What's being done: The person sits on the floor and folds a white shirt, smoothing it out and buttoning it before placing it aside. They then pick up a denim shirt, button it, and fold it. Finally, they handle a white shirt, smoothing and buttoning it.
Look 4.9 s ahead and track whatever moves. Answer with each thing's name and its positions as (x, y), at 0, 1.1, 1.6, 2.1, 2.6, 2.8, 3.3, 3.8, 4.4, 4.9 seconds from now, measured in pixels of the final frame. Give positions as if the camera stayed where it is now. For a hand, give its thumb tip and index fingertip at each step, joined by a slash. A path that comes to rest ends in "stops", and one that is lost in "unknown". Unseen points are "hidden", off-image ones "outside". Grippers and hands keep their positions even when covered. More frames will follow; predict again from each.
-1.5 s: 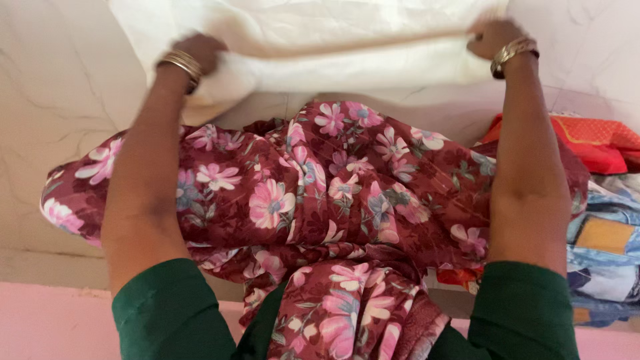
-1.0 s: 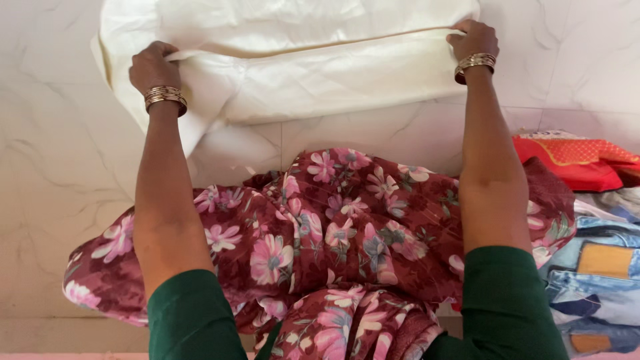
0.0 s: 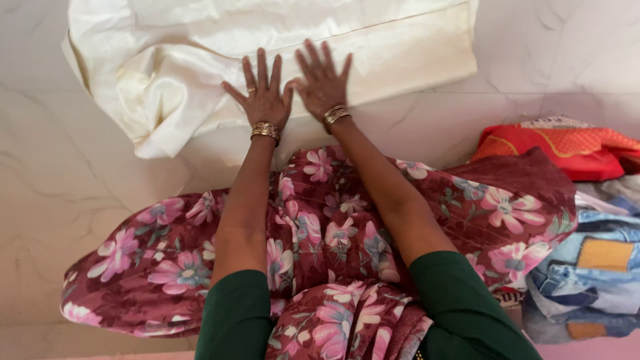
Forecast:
cream-white collared shirt: (265, 45) (265, 45) (265, 45) (253, 22) (218, 51) (236, 42) outside stops
left hand: (289, 85)/(278, 56) (284, 98)/(272, 70) (292, 98)/(279, 71) (284, 96)/(272, 66) (283, 100)/(271, 71) (288, 97)/(274, 68) (292, 96)/(280, 69) (305, 55)/(295, 41) (242, 55)/(221, 27) outside
right hand: (292, 82)/(300, 50) (414, 36)/(440, 10) (224, 33)/(214, 0) outside (232, 124)/(229, 129) (241, 117)/(237, 121) (324, 54)/(330, 20) (330, 52)/(341, 18) (331, 51)/(340, 15) (334, 52)/(347, 17)

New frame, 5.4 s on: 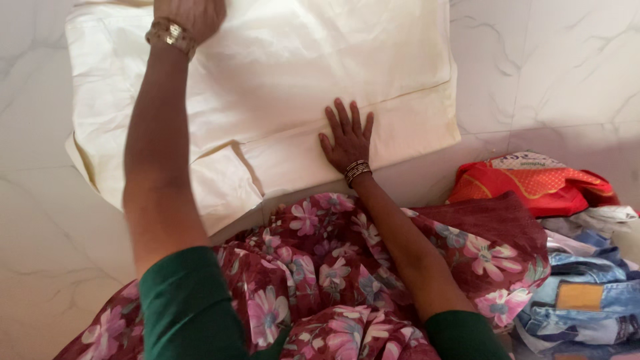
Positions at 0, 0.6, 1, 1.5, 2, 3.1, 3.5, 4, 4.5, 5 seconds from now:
cream-white collared shirt: (270, 95) (271, 121) (273, 116) (263, 123) (268, 127) (296, 142) (304, 145) (300, 143) (298, 143) (292, 144)
left hand: (212, 1)/(206, 10) (251, 128)/(247, 124) (233, 123)/(230, 114) (233, 131)/(231, 123) (230, 134)/(228, 127) (229, 154)/(228, 148) (234, 181)/(224, 173) (223, 186)/(209, 181) (208, 210)/(185, 201) (214, 218)/(186, 201)
right hand: (322, 134)/(329, 107) (318, 139)/(326, 113) (331, 124)/(336, 104) (411, 45)/(412, 60) (410, 100)/(412, 111) (314, 146)/(323, 124) (315, 147)/(323, 126) (314, 148)/(322, 126) stops

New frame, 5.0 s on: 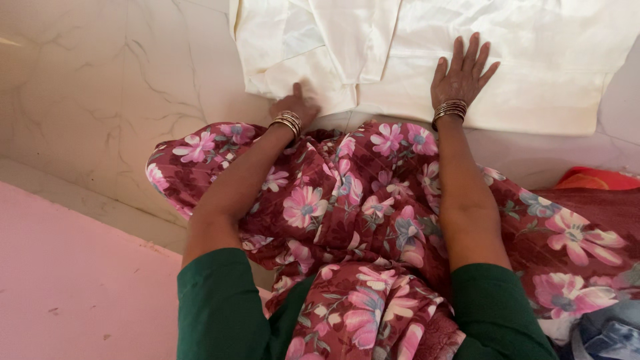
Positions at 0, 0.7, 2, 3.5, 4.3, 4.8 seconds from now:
cream-white collared shirt: (420, 55) (426, 54) (435, 45) (417, 45) (412, 54) (401, 34)
left hand: (315, 108)/(295, 83) (262, 6)/(257, 10) outside (377, 54)/(369, 23) (385, 51)/(379, 21) (386, 45)/(380, 15)
right hand: (444, 59)/(460, 38) (449, 61)/(467, 41) (452, 61)/(470, 39) (449, 59)/(468, 38) outside (460, 6)/outside

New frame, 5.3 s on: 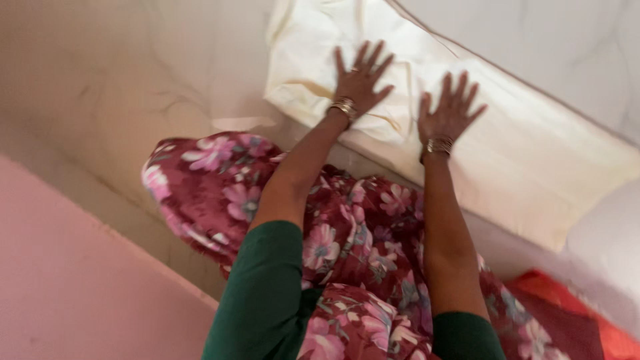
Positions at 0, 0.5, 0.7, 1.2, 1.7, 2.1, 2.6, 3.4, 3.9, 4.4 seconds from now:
cream-white collared shirt: (430, 115) (430, 115) (430, 115) (430, 115) (439, 90) (460, 115) (461, 125) (438, 107) (476, 101) (476, 101)
left hand: (394, 87)/(392, 55) (414, 100)/(421, 70) (418, 95)/(428, 64) (393, 85)/(395, 53) (436, 89)/(441, 57) (462, 126)/(467, 101) (362, 79)/(345, 76) (376, 89)/(356, 79) (451, 79)/(447, 45) (479, 92)/(487, 67)
right hand: (427, 93)/(451, 74) (448, 93)/(475, 71) (550, 118)/(590, 114) (438, 104)/(467, 79) (633, 154)/outside outside (579, 112)/(598, 111) (502, 145)/(532, 142) (527, 115)/(549, 109) (487, 94)/(508, 75)

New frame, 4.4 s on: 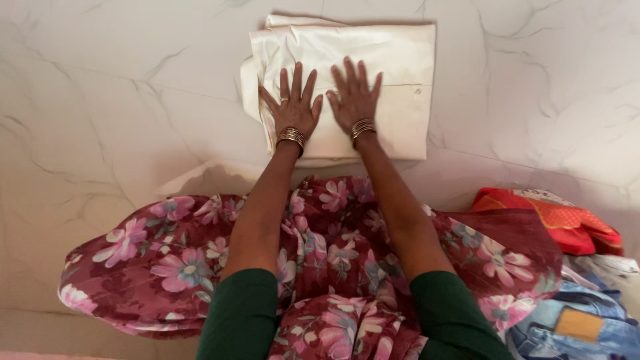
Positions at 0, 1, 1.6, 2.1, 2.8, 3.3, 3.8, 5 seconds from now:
cream-white collared shirt: (342, 90) (324, 94) (288, 113) (283, 107) (292, 108) (354, 74) (325, 136) (310, 131)
left hand: (320, 98)/(314, 72) (300, 111)/(294, 93) (263, 131)/(253, 115) (280, 116)/(266, 92) (283, 122)/(267, 97) (272, 112)/(263, 92) (258, 128)/(250, 109) (294, 129)/(283, 104)
right hand: (329, 94)/(337, 68) (372, 100)/(386, 79) (283, 153)/(285, 140) (285, 111)/(285, 87) (314, 117)/(326, 109) (365, 109)/(364, 85) (325, 179)/(310, 160) (324, 134)/(335, 111)

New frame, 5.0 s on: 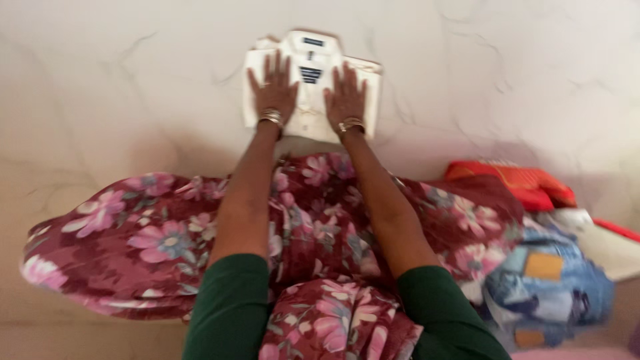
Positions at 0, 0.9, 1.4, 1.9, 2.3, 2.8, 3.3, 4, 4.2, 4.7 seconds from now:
cream-white collared shirt: (312, 88) (334, 83) (374, 78) (545, 250) (602, 280) (602, 280) (602, 280) (608, 290) (634, 274) (329, 86)
left hand: (297, 83)/(287, 58) (286, 65)/(281, 62) (300, 56)/(297, 48) (502, 222)/(503, 202) (341, 170)/(343, 149) (290, 189)/(288, 181) (521, 242)/(552, 227) (499, 225)/(498, 194) (480, 220)/(486, 174) (347, 130)/(317, 70)
right hand: (326, 91)/(337, 69) (383, 89)/(390, 79) (440, 89)/(453, 67) (593, 282)/(610, 275) (586, 320)/(613, 295) (566, 249)/(598, 250) (532, 245)/(563, 248) (602, 288)/(624, 279) (570, 284)/(590, 269) (388, 222)/(412, 193)

